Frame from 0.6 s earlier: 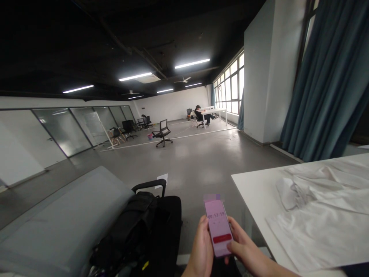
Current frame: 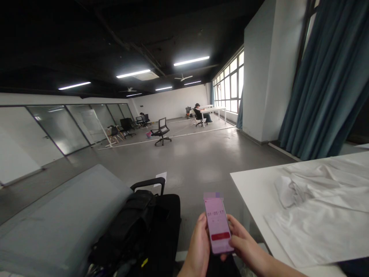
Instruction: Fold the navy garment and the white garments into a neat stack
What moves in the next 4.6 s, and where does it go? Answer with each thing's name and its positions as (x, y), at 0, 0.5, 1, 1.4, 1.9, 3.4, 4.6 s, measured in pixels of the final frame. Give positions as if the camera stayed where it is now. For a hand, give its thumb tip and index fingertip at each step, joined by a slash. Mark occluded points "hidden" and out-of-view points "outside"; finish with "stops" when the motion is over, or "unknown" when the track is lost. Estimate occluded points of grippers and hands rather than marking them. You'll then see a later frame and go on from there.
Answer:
right hand: (229, 246)/(217, 221) (229, 245)/(217, 220) (229, 244)/(217, 220) (230, 244)/(217, 220) (230, 242)/(217, 220) (222, 233)/(217, 221) (221, 233)/(218, 219)

